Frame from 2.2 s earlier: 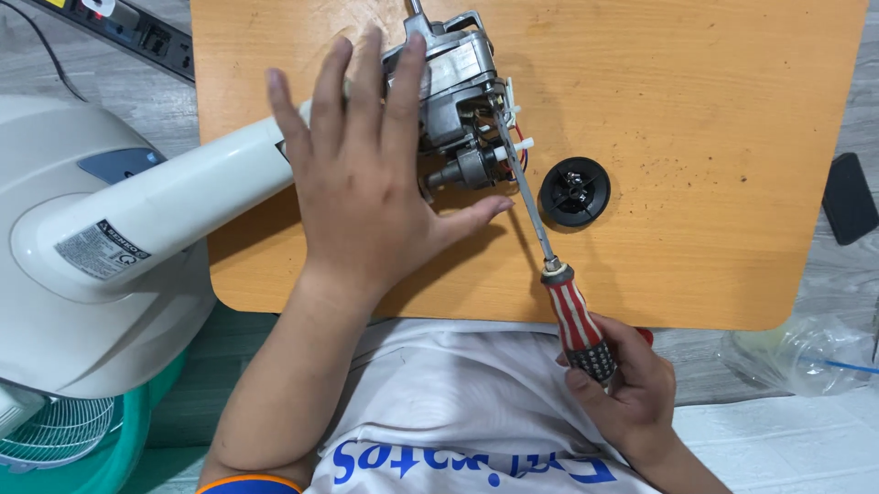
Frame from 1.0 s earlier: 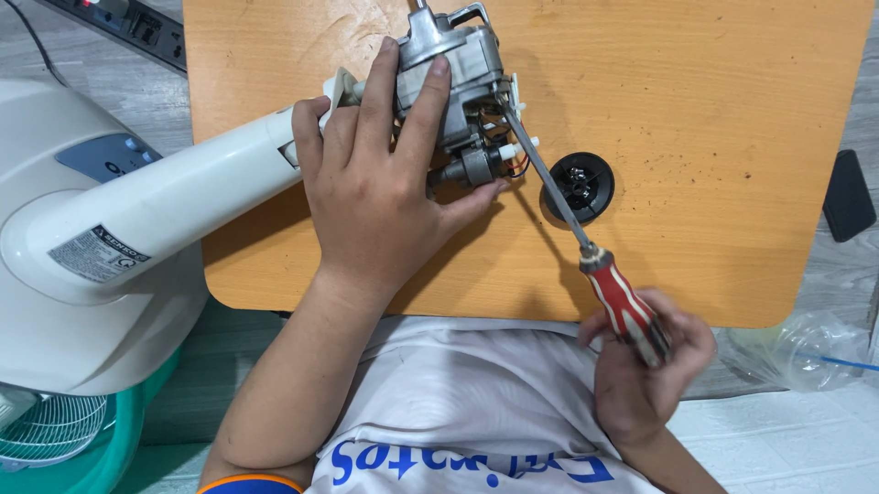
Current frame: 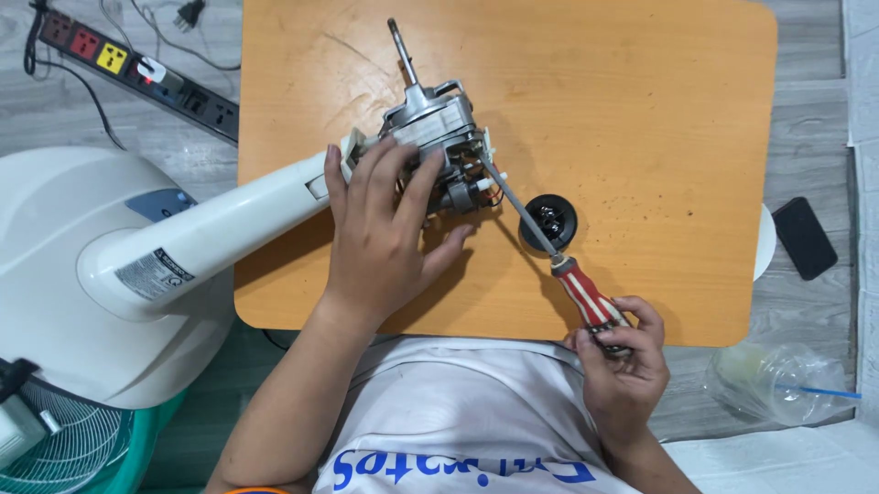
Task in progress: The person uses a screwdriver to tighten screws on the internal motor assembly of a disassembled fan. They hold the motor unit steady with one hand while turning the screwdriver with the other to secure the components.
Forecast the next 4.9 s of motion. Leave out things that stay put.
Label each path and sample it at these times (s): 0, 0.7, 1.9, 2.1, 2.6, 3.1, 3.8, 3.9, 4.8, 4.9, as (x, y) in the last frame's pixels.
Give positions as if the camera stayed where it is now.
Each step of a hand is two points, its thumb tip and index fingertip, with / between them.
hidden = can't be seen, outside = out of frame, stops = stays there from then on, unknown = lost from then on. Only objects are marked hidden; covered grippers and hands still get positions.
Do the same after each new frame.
screwdriver with stars-and-stripes handle: (562, 265) (568, 277) (556, 289) (554, 288) (549, 289) (548, 290) (546, 284) (548, 281) (531, 279) (520, 282)
white disassembled fan with exposed motor: (247, 220) (229, 250) (237, 231) (237, 231) (237, 231) (237, 231) (237, 231) (237, 231) (243, 210) (245, 212)
left hand: (463, 221)/(438, 148) (368, 198)/(347, 159) (525, 260)/(546, 245) (527, 258)/(548, 243) (519, 254)/(540, 241) (520, 254)/(541, 240) (518, 252)/(540, 229) (515, 272)/(527, 246) (469, 223)/(457, 86) (467, 219)/(457, 85)
right hand: (578, 341)/(602, 338) (649, 331)/(626, 306) (608, 361)/(600, 339) (603, 361)/(595, 339) (597, 363)/(588, 341) (599, 364)/(587, 340) (596, 372)/(589, 335) (606, 369)/(596, 333) (576, 353)/(548, 306) (564, 354)/(531, 313)

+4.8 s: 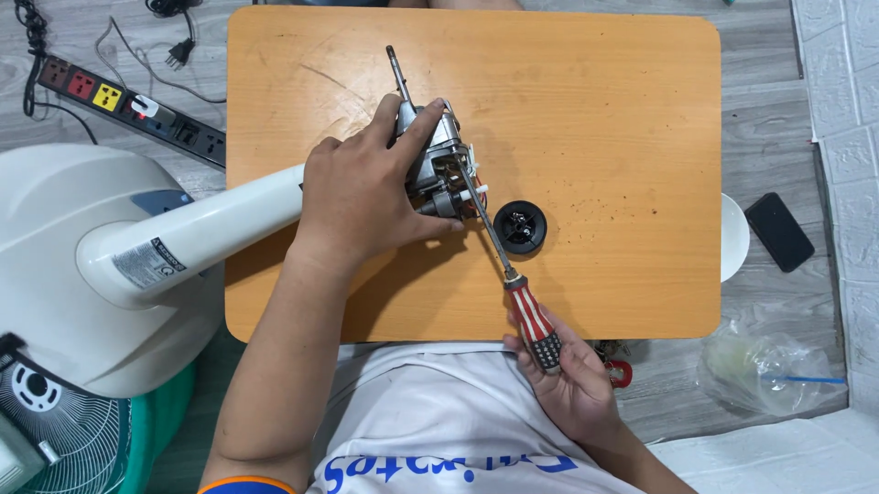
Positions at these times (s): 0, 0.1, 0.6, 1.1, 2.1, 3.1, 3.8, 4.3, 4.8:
screwdriver with stars-and-stripes handle: (514, 280) (504, 283) (515, 281) (529, 279) (552, 283) (540, 276) (525, 287) stops
right hand: (559, 348)/(531, 305) (548, 351)/(515, 313) (543, 335)/(529, 298) (561, 344)/(563, 306) (580, 340)/(586, 317) (569, 333)/(572, 311) (572, 340)/(551, 310) (546, 351)/(553, 315) (581, 333)/(542, 308)

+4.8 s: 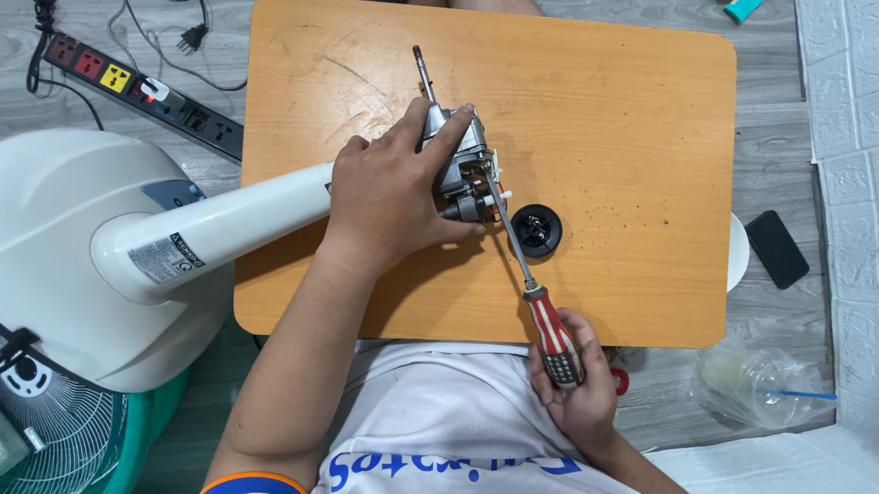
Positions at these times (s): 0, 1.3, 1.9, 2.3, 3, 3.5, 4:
screwdriver with stars-and-stripes handle: (533, 291) (541, 282) (547, 282) stops
left hand: (476, 233)/(466, 105) (474, 230)/(466, 103) (479, 230)/(464, 104) (476, 230)/(469, 105) (481, 227)/(489, 126) (474, 224)/(490, 139) (477, 231)/(485, 141)
right hand: (589, 338)/(551, 311) (540, 357)/(559, 348) (571, 350)/(609, 323) (569, 349)/(619, 331) (569, 347)/(602, 335) (569, 352)/(599, 359) (563, 345)/(600, 331)

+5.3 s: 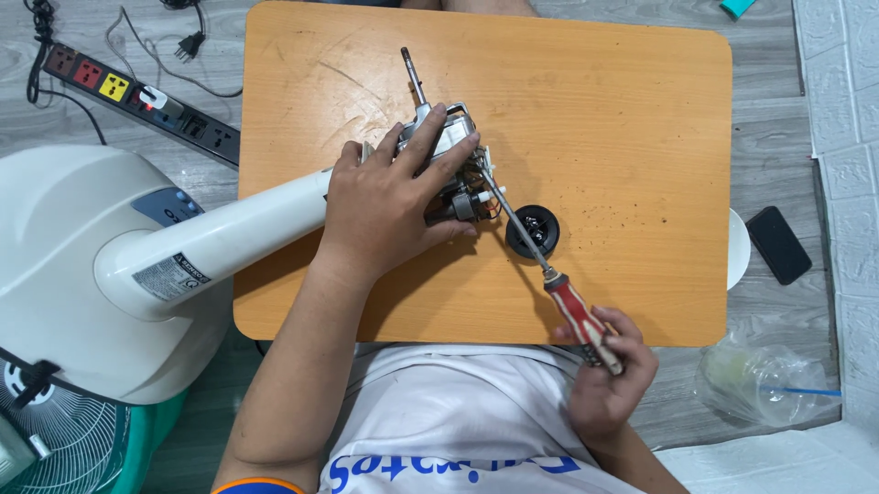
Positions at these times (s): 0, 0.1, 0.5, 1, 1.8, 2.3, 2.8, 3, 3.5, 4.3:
screwdriver with stars-and-stripes handle: (554, 280) (556, 276) (549, 277) (550, 280) (553, 278) (537, 292) (545, 293) (538, 292) stops
right hand: (589, 356)/(611, 341) (604, 346)/(603, 337) (612, 341)/(616, 330) (598, 344)/(616, 318) (581, 350)/(612, 326) (594, 342)/(607, 302) (573, 345)/(567, 307) (569, 342)/(560, 307) (570, 339)/(561, 303) (573, 333)/(561, 299)

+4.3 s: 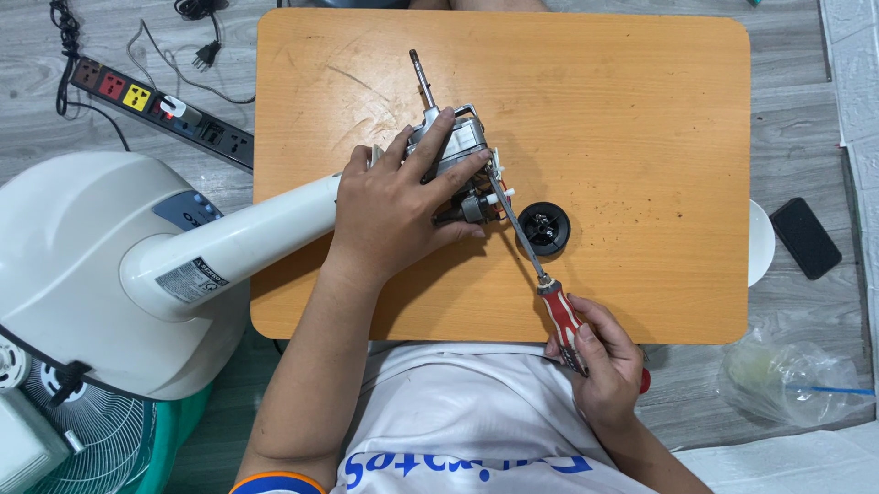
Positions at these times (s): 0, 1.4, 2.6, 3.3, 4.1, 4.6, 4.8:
screwdriver with stars-and-stripes handle: (547, 285) (555, 291) (564, 285) (571, 280) (562, 281) (570, 277) (580, 273)
right hand: (582, 332)/(570, 298) (581, 383)/(620, 376) (592, 357)/(637, 375) (644, 352)/(658, 318) (583, 358)/(629, 345) (639, 348)/(645, 324) (611, 348)/(659, 344)

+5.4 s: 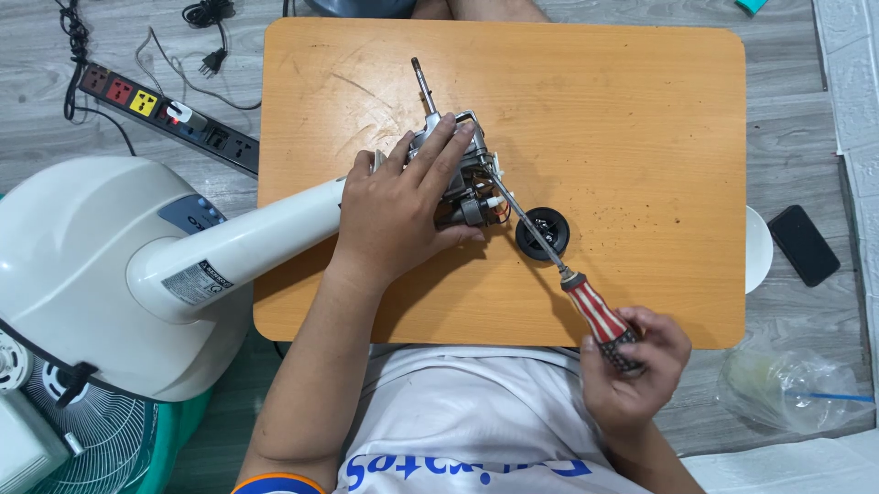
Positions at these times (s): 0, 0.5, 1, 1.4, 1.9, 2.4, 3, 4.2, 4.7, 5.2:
screwdriver with stars-and-stripes handle: (570, 279) (567, 284) (564, 284) (574, 280) (576, 280) (574, 279) (555, 291) (542, 288) (556, 283) (552, 281)
left hand: (480, 239)/(468, 128) (478, 235)/(464, 124) (480, 237)/(465, 125) (481, 237)/(478, 132) (479, 237)/(469, 129) (482, 234)/(490, 150) (483, 231)/(492, 150) (482, 234)/(467, 126) stops
right hand: (590, 342)/(630, 347) (588, 348)/(622, 370) (580, 348)/(604, 363) (594, 342)/(615, 360) (593, 345)/(624, 360) (593, 355)/(636, 347) (586, 394)/(597, 375) (528, 361)/(564, 328) (564, 349)/(601, 336) (558, 345)/(585, 314)

